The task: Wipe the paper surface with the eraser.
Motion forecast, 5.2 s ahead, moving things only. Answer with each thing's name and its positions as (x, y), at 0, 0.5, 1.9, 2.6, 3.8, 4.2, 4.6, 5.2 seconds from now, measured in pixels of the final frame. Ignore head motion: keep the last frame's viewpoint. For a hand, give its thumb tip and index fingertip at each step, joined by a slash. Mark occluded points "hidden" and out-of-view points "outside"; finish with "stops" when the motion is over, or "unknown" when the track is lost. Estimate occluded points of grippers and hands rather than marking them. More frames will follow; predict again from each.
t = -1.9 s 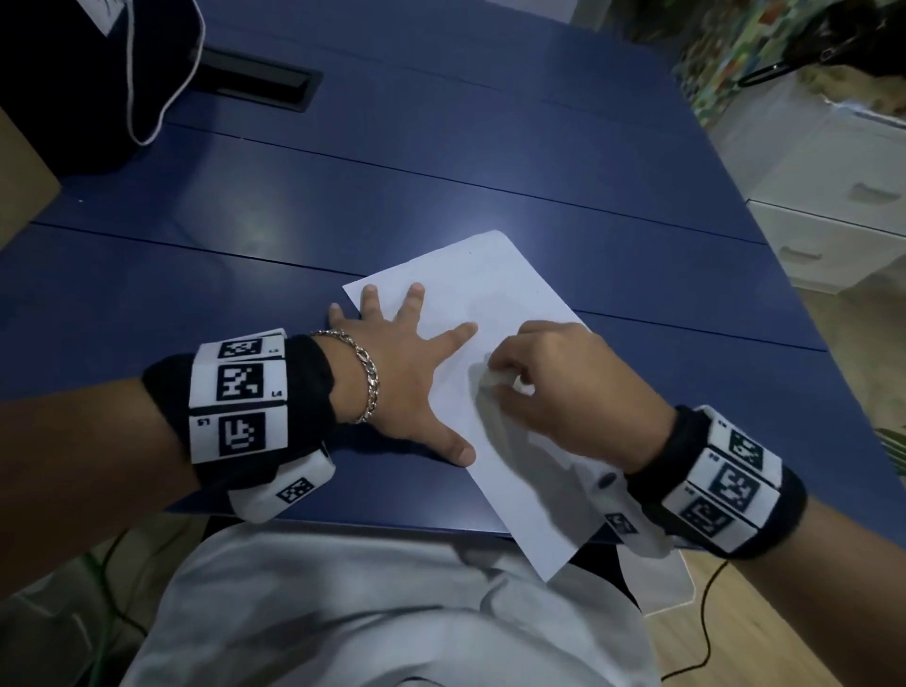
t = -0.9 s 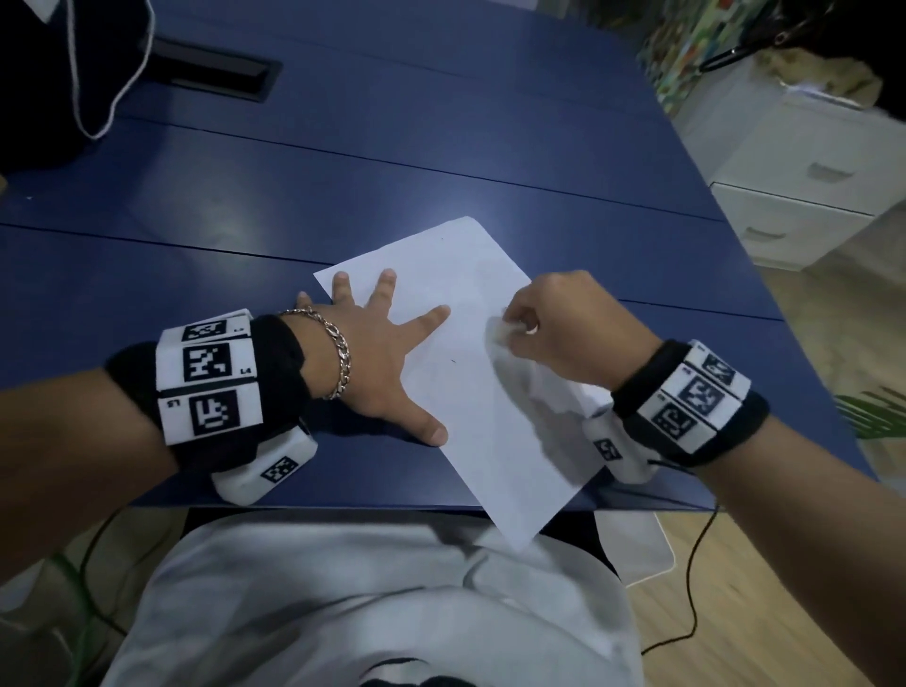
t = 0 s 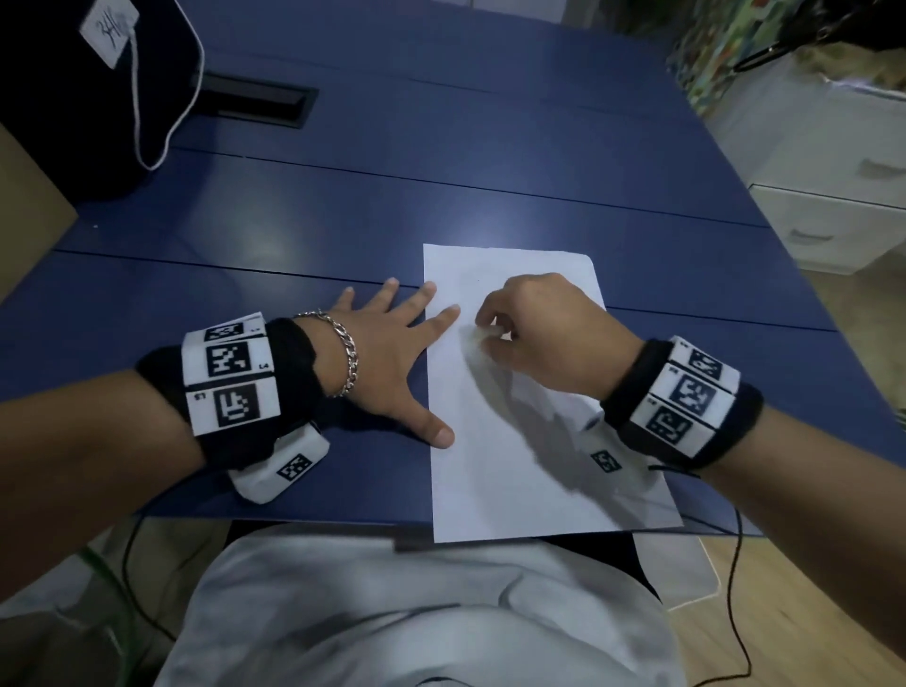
small white eraser: (488, 331) (462, 371) (703, 438) (516, 417) (464, 361) (476, 390) (472, 426) (515, 363)
left hand: (453, 442)/(453, 305) (454, 445)/(449, 299) (401, 432)/(436, 321) (430, 457)/(442, 319) (424, 466)/(451, 316) (422, 465)/(450, 314) (423, 464)/(449, 313) (412, 453)/(453, 302)
right hand: (490, 337)/(480, 330) (470, 375)/(471, 376) (701, 448)/(698, 430) (518, 426)/(509, 415) (477, 372)/(452, 364) (481, 403)/(473, 401) (482, 441)/(484, 441) (517, 376)/(508, 369)

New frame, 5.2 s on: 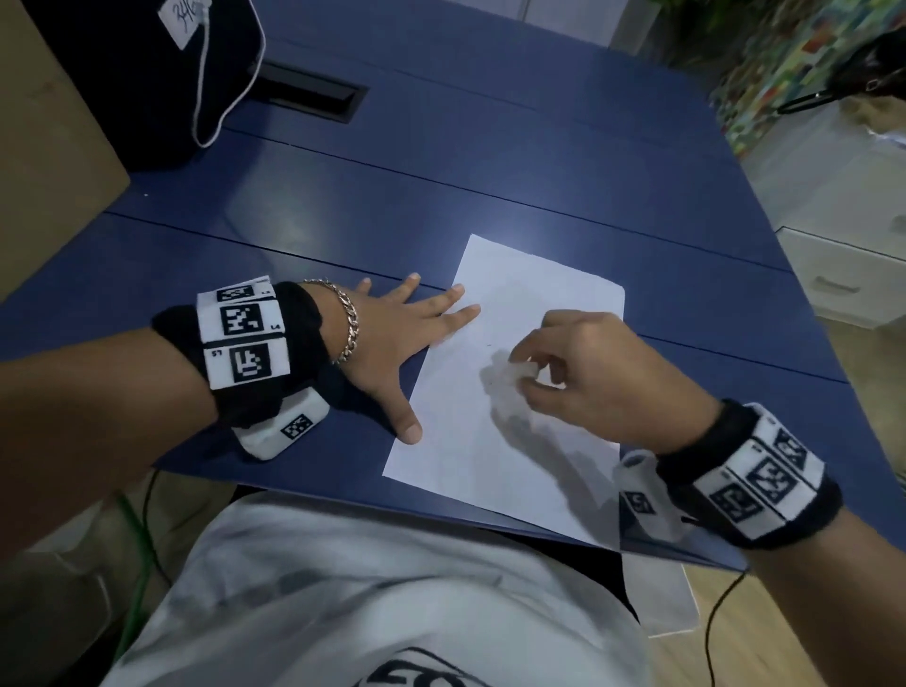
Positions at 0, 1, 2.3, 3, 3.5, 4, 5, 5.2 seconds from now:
white sheet of paper: (527, 380) (527, 380) (527, 380) (527, 380) (527, 380) (535, 377) (502, 381) (501, 388)
small white eraser: (522, 371) (455, 387) (458, 354) (463, 348) (579, 327) (609, 432) (579, 476) (587, 464)
left hand: (415, 444)/(470, 306) (410, 464)/(462, 324) (410, 463)/(459, 318) (410, 462)/(457, 318) (425, 455)/(461, 322) (455, 442)/(485, 340) (480, 378)/(504, 302) (477, 435)/(524, 328)
right hand: (524, 384)/(515, 376) (467, 399)/(459, 392) (460, 366)/(469, 365) (463, 359)/(478, 361) (573, 342)/(572, 336) (601, 449)/(604, 433) (580, 487)/(578, 471) (590, 473)/(585, 463)

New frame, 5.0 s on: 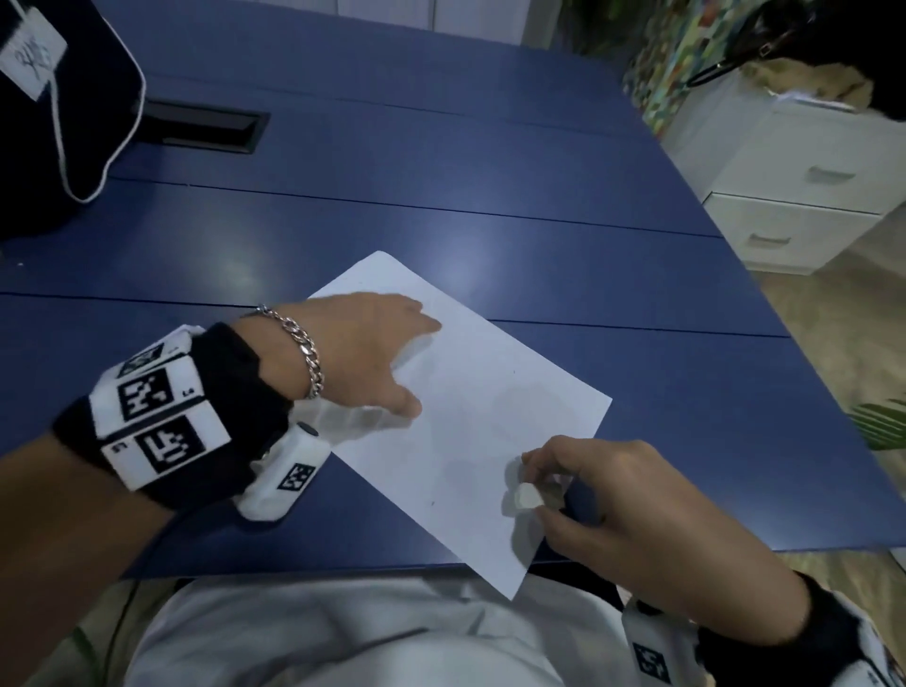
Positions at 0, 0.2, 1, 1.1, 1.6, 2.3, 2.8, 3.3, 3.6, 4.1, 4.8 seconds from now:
small white eraser: (535, 496) (541, 481) (486, 380) (502, 359) (483, 379) (490, 381) (563, 420) (500, 431) (466, 405) (453, 434) (459, 463)
left hand: (420, 406)/(437, 318) (427, 467)/(462, 342) (410, 489)/(472, 334) (409, 492)/(470, 335) (409, 490)/(473, 337) (408, 491)/(471, 336) (406, 493)/(472, 338) (419, 499)/(469, 342) stops
right hand: (538, 507)/(533, 490) (544, 490)/(539, 480) (490, 388)/(506, 393) (504, 368)/(517, 377) (490, 387)/(506, 391) (493, 382)/(512, 389) (560, 427)/(551, 420) (500, 435)/(500, 434) (477, 408)/(480, 411) (472, 438)/(471, 439) (473, 466)/(482, 464)

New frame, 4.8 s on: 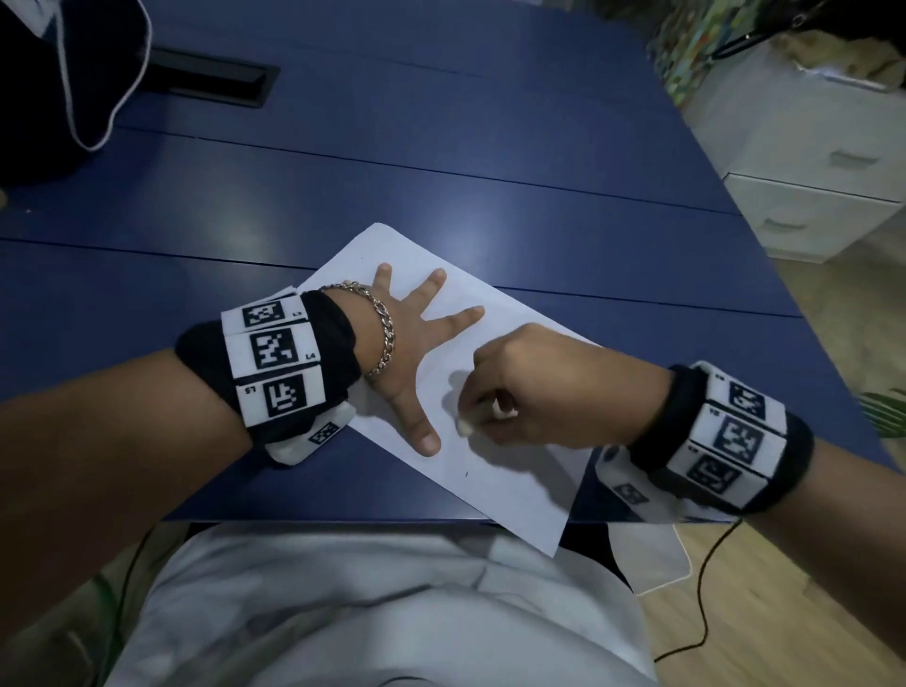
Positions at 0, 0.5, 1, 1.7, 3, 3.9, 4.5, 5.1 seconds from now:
small white eraser: (469, 424) (487, 396) (475, 403) (621, 356) (500, 346) (492, 380) (513, 339) (517, 348)
left hand: (428, 455)/(477, 305) (429, 452)/(476, 303) (428, 452)/(475, 304) (405, 403)/(420, 277) (461, 454)/(479, 321) (459, 462)/(481, 320) (461, 462)/(482, 320) (484, 463)/(493, 317)
right hand: (483, 427)/(491, 426) (494, 406)/(507, 407) (485, 417)/(498, 420) (620, 370)/(614, 351) (502, 354)/(488, 349) (500, 386)/(476, 373) (517, 347)/(504, 339) (520, 359)/(505, 345)

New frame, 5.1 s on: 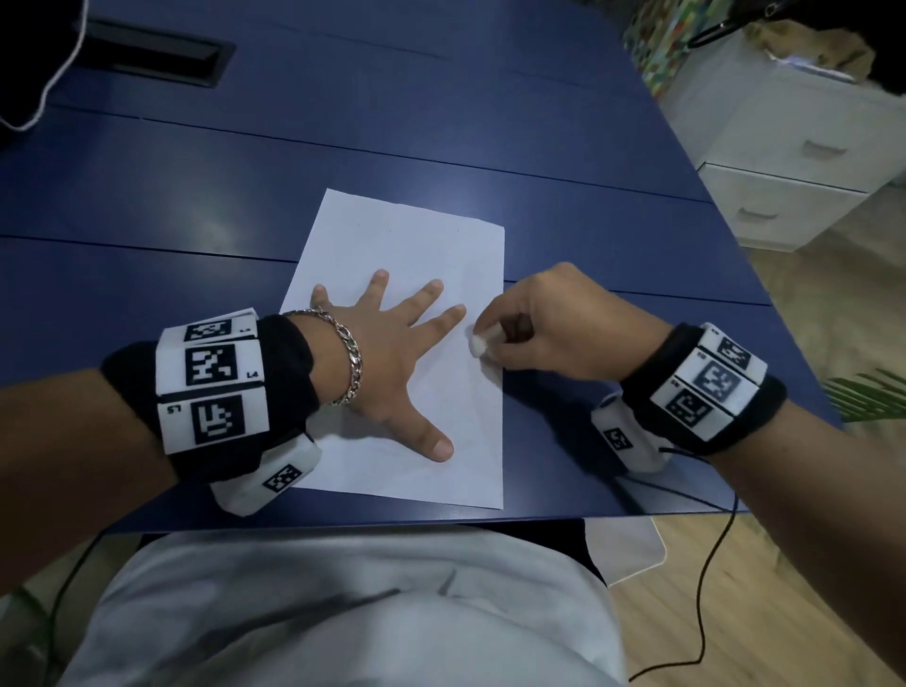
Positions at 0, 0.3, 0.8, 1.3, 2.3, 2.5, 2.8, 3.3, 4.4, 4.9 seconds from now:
white sheet of paper: (401, 340) (401, 340) (401, 340) (401, 340) (401, 340) (401, 340) (383, 343) stops
small white eraser: (484, 340) (488, 340) (486, 385) (493, 346) (554, 384) (504, 443) (494, 456) (472, 358) (518, 352) (478, 395)
left hand: (449, 460)/(460, 308) (452, 460)/(462, 308) (454, 460)/(468, 315) (454, 461)/(468, 313) (383, 313)/(421, 239) (333, 425)/(425, 329) (352, 456)/(426, 333) (376, 471)/(453, 311) (388, 464)/(462, 307) (435, 467)/(473, 312)
right hand: (487, 352)/(472, 337) (488, 350)/(473, 343) (489, 392)/(476, 382) (495, 354)/(484, 350) (553, 399)/(547, 387) (503, 452)/(505, 447) (484, 469)/(496, 461) (476, 363)/(479, 363) (520, 354)/(513, 348) (482, 396)/(484, 397)

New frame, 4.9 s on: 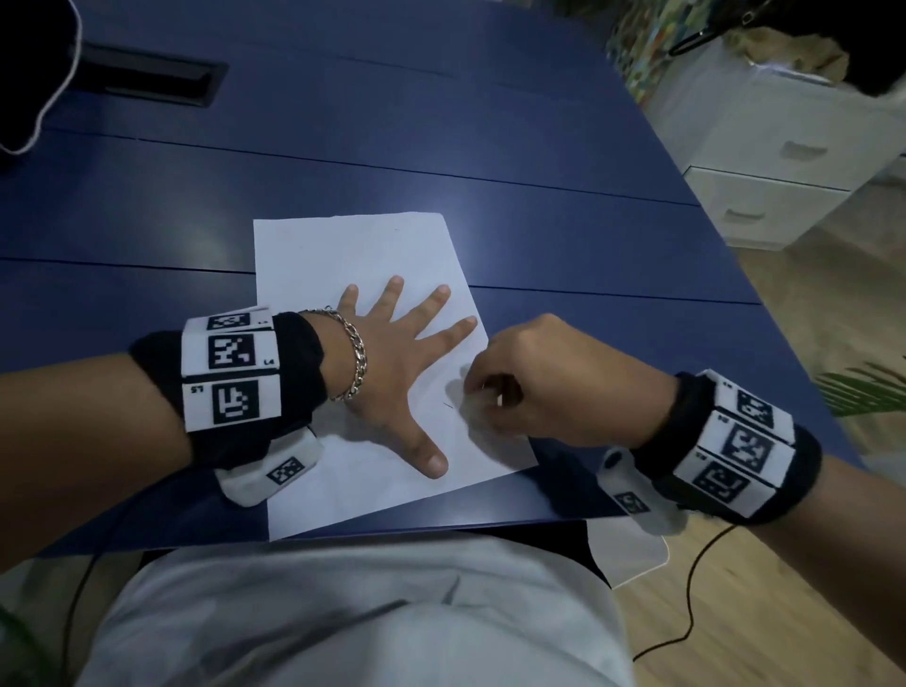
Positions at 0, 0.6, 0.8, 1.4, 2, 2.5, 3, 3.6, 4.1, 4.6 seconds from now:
white sheet of paper: (378, 351) (378, 351) (378, 351) (378, 351) (378, 351) (378, 351) (378, 351) (378, 351) (393, 300) (390, 363)
small white eraser: (477, 401) (489, 375) (497, 376) (495, 360) (487, 340) (476, 390) (494, 343) (590, 375) (523, 412) (452, 405)
left hand: (438, 475)/(470, 319) (441, 479)/(475, 319) (434, 485)/(475, 320) (414, 442)/(481, 309) (448, 430)/(478, 307) (446, 431)/(478, 308) (447, 434)/(479, 305) (372, 258)/(362, 188) (307, 349)/(339, 268) (311, 445)/(339, 307)
right hand: (482, 402)/(483, 403) (491, 383)/(504, 390) (500, 383)/(512, 391) (492, 365)/(491, 367) (488, 343)/(486, 350) (480, 403)/(475, 395) (493, 349)/(492, 352) (590, 403)/(582, 378) (530, 435)/(519, 414) (452, 431)/(439, 413)

